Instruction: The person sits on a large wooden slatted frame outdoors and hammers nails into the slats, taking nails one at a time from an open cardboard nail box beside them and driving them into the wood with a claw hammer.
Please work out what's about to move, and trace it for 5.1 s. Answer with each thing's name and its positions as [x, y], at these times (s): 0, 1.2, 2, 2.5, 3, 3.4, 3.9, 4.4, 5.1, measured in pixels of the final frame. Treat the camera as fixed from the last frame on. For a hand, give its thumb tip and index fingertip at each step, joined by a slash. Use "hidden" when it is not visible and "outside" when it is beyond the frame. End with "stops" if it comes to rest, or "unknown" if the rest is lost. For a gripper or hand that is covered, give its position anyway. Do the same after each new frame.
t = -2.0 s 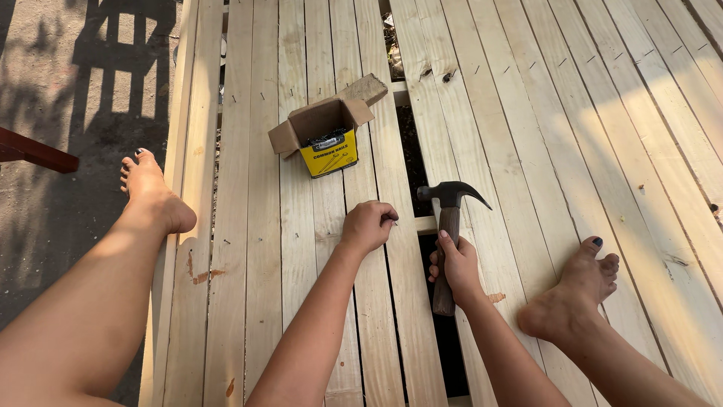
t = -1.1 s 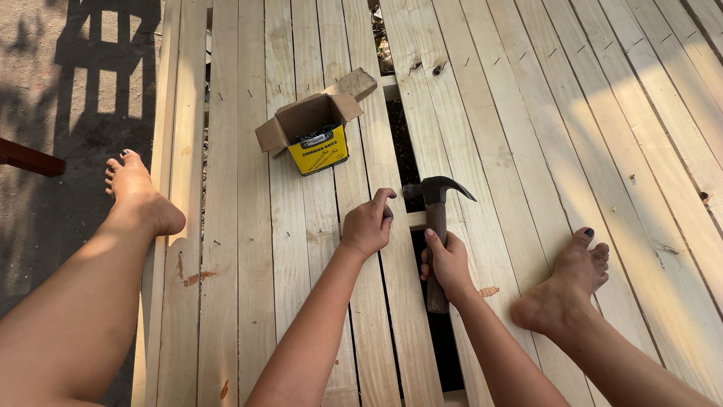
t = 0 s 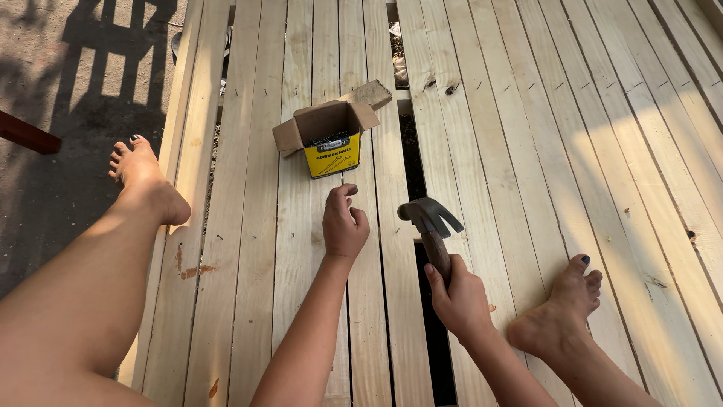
claw hammer with wooden handle: [435, 246] [530, 217] [519, 210] [486, 239] [486, 238] [488, 238] [488, 238] [489, 237] [488, 243]
yellow cardboard nail box: [328, 140] [451, 135] [464, 135] stops
small metal nail: hidden hidden [476, 130] [427, 209] [468, 121] [433, 222] [440, 228] [442, 228] [446, 235]
left hand: [352, 207]/[352, 183] [472, 146]/[461, 147] [480, 128]/[472, 132] [428, 210]/[429, 204] [466, 125]/[469, 118] [439, 226]/[434, 223] [443, 230]/[434, 229] [445, 230]/[436, 230] [448, 238]/[438, 232]
right hand: [429, 267]/[442, 271] [517, 222]/[510, 237] [507, 214]/[501, 230] [476, 241]/[472, 256] [477, 240]/[471, 254] [478, 238]/[472, 253] [479, 239]/[474, 254] [479, 240]/[473, 254] [477, 252]/[483, 265]

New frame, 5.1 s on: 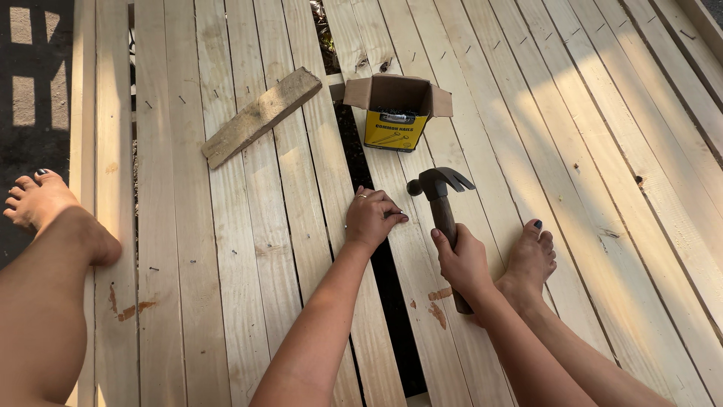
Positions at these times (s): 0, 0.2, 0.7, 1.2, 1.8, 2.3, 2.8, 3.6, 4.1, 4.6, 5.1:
claw hammer with wooden handle: [444, 219] [439, 232] [435, 239] [468, 240] [454, 250] [451, 251] [452, 250] [454, 232] [430, 245] [486, 224] [477, 221]
small metal nail: [404, 217] [406, 216] [412, 216] [418, 213] [397, 205] [402, 206] [403, 206] [402, 210] hidden hidden hidden
left hand: [407, 219]/[397, 214] [408, 218]/[399, 214] [415, 220]/[410, 205] [412, 216]/[418, 216] [400, 208]/[396, 205] [404, 206]/[400, 206] [404, 207]/[402, 206] [385, 205]/[395, 179] [379, 195]/[383, 168] [448, 260]/[443, 221] [432, 260]/[433, 222]
right hand: [434, 230]/[443, 241] [431, 249]/[445, 255] [427, 254]/[441, 266] [454, 248]/[458, 267] [443, 253]/[441, 269] [439, 255]/[439, 268] [440, 254]/[440, 268] [436, 246]/[445, 259] [425, 249]/[435, 262] [469, 230]/[465, 243] [463, 229]/[462, 246]

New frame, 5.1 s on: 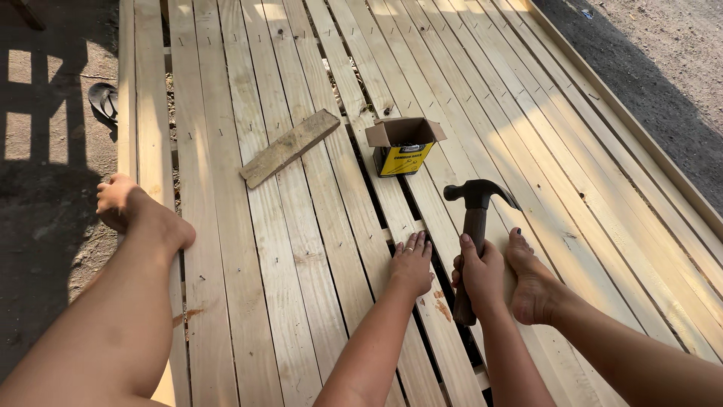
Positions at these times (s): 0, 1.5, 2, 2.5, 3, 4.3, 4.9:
claw hammer with wooden handle: [474, 230] [508, 228] [486, 245] [479, 226] [476, 229] [477, 267] [476, 267]
small metal nail: hidden hidden hidden hidden [426, 135] [422, 231] [425, 237]
left hand: [431, 274]/[428, 241] [407, 165]/[411, 149] [409, 157]/[407, 154] [414, 155]/[413, 153] [427, 137]/[429, 132] [424, 233]/[423, 231] [426, 236]/[427, 237]
right hand: [464, 236]/[463, 251] [482, 237]/[486, 238] [465, 259]/[471, 257] [459, 238]/[463, 240] [456, 239]/[459, 242] [455, 271]/[460, 274] [454, 272]/[460, 275]

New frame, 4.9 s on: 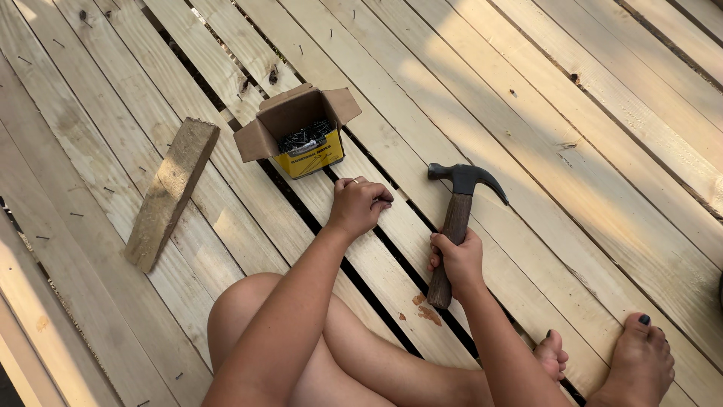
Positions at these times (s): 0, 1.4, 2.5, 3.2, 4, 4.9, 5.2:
claw hammer with wooden handle: [455, 219] [423, 230] [421, 193] [434, 205] [464, 210] stops
small metal nail: hidden hidden hidden hidden [399, 165] [411, 175] [405, 183]
left hand: [388, 203]/[389, 203] [387, 200]/[382, 177] [316, 121]/[319, 120] [312, 123]/[315, 118] [399, 161]/[405, 162] [405, 174]/[408, 172] [401, 180]/[406, 182]
right hand: [432, 235]/[441, 234] [416, 245]/[431, 247] [409, 214]/[416, 225] [420, 218]/[424, 232] [453, 216]/[454, 230] [452, 212]/[458, 222] [450, 217]/[456, 229]

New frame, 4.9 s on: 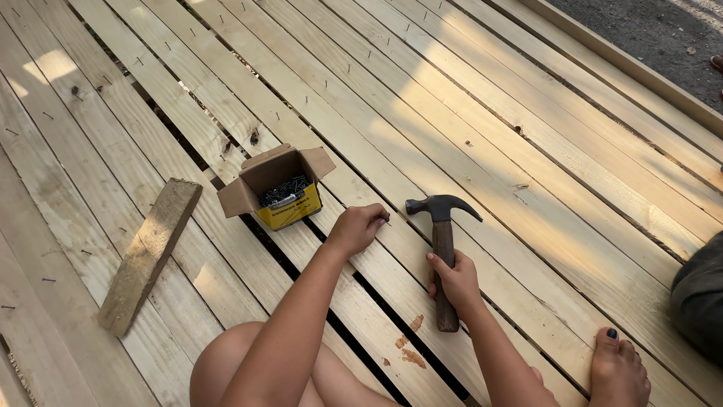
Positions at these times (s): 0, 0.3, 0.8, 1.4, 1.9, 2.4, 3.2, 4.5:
right hand: [428, 254]/[435, 263] [427, 259]/[433, 270] [424, 260]/[431, 270] [424, 259]/[430, 266] [425, 258]/[431, 265] [425, 258]/[430, 266] [423, 259]/[428, 266] [422, 270]/[439, 275]

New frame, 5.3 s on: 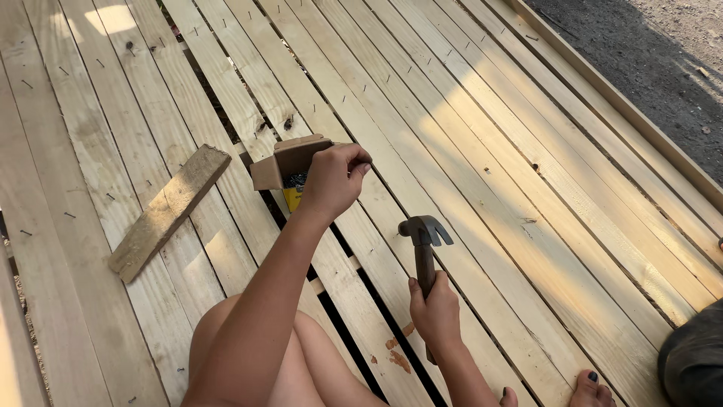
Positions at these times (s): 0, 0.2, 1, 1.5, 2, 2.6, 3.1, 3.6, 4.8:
claw hammer with wooden handle: [425, 266] [433, 258] [444, 254] [469, 267] [476, 264] [459, 262] [463, 265] [462, 263] [448, 257]
small metal nail: hidden hidden [313, 161] [401, 195] [402, 217] [418, 210] [415, 219] stops
left hand: [363, 167]/[365, 163] [309, 177]/[313, 176] [317, 161]/[313, 154] [407, 195]/[410, 182] [402, 217]/[396, 222] [417, 213]/[414, 216] [418, 219]/[417, 220] [417, 222]/[417, 219] [420, 226]/[421, 223]
right hand: [414, 276]/[426, 284] [416, 268]/[427, 277] [425, 258]/[427, 267] [451, 268]/[451, 280] [459, 266]/[462, 281] [442, 264]/[444, 274] [446, 266]/[447, 276] [447, 264]/[447, 273] [434, 270]/[447, 276]

